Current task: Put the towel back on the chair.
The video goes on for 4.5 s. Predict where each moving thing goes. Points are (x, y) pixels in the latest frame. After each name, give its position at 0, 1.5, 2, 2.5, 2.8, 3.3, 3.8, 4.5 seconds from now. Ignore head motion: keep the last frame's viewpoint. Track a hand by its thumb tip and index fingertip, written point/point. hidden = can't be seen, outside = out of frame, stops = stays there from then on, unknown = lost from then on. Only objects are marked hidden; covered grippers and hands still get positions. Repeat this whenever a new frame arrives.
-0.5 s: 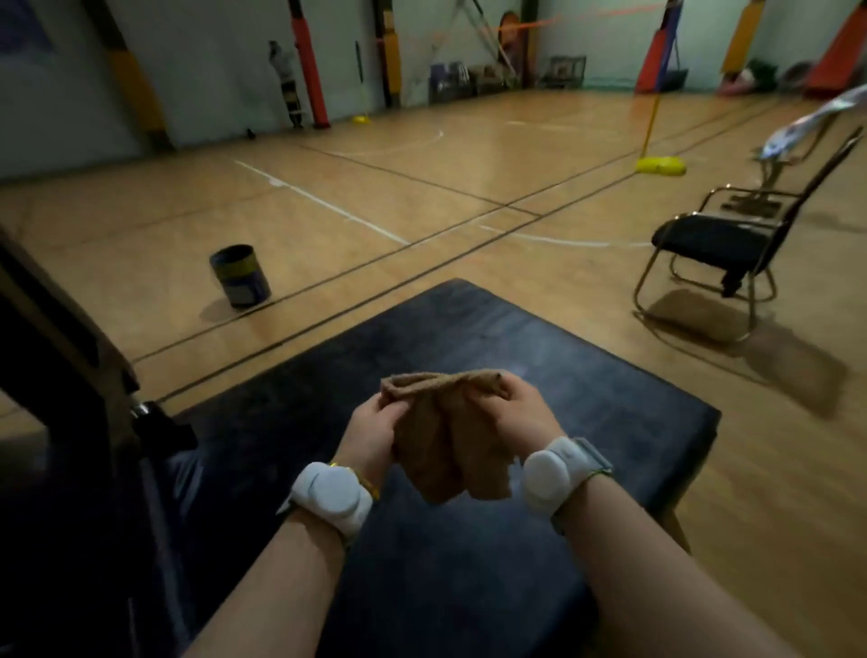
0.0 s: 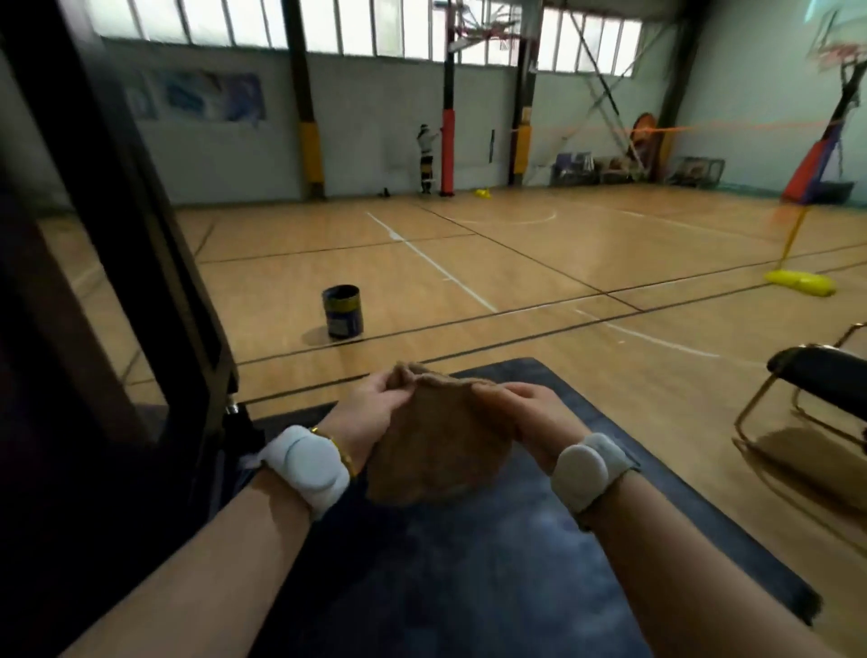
brown towel: (438, 438) (423, 382) (378, 376) (169, 399) outside hidden hidden hidden
left hand: (418, 383)/(433, 378) (397, 316)/(400, 316) (365, 322)/(322, 277) (11, 369)/(31, 367) outside unknown
right hand: (470, 394)/(470, 406) (449, 317)/(417, 271) (344, 275)/(332, 272) (224, 297)/(227, 298) outside outside unknown

